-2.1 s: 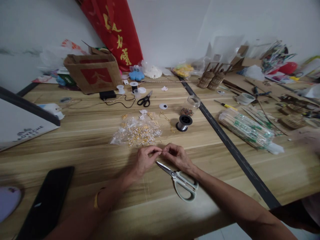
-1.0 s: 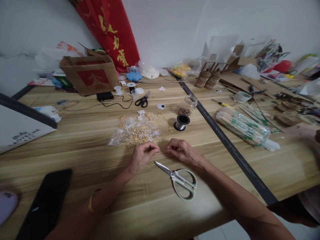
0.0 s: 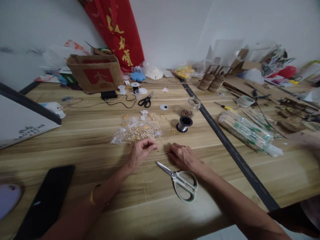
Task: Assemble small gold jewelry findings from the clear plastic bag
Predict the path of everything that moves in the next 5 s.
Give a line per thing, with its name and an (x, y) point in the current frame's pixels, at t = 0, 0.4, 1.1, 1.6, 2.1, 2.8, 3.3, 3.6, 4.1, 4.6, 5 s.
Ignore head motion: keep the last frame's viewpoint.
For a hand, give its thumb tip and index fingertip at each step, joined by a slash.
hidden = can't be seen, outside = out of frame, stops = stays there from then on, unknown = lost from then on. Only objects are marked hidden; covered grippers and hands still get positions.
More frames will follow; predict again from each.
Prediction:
thin clear thread with gold beads: (160, 150) (159, 150) (158, 150) (160, 149) (164, 146) (167, 143) (165, 145) (163, 146) (160, 149) stops
right hand: (170, 153)/(171, 155) (166, 153)/(170, 153) (158, 154)/(158, 148) (161, 149)/(162, 150) (167, 144)/(166, 147) (168, 142)/(168, 145) (166, 145)/(166, 147) (164, 147)/(163, 149) (161, 149)/(161, 151) stops

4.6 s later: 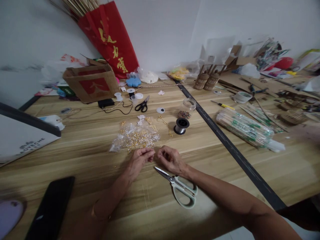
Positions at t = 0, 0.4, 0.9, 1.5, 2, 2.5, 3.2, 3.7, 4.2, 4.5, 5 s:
thin clear thread with gold beads: (157, 155) (157, 155) (157, 155) (157, 156) (157, 156) (156, 156) (157, 151) (155, 153) (156, 154) (158, 151) (160, 149)
right hand: (159, 155)/(158, 158) (158, 156)/(159, 158) (158, 157)/(158, 159) (157, 157)/(158, 158) (158, 156)/(158, 158) (157, 156)/(159, 158) (163, 148)/(162, 153) (158, 153)/(158, 152) (157, 156)/(158, 155) (160, 151)/(160, 154) (161, 150)/(162, 152)

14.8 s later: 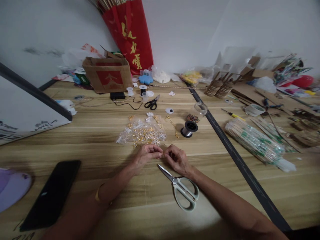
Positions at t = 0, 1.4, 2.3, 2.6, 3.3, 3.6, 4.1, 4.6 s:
thin clear thread with gold beads: (164, 153) (168, 149) (168, 149) (167, 149) (165, 151) stops
left hand: (163, 156)/(162, 152) (173, 170)/(174, 171) (162, 151)/(162, 151) stops
right hand: (165, 155)/(166, 157) (168, 149)/(169, 151) (168, 149)/(169, 151) (168, 150)/(168, 153) (167, 153)/(168, 156) stops

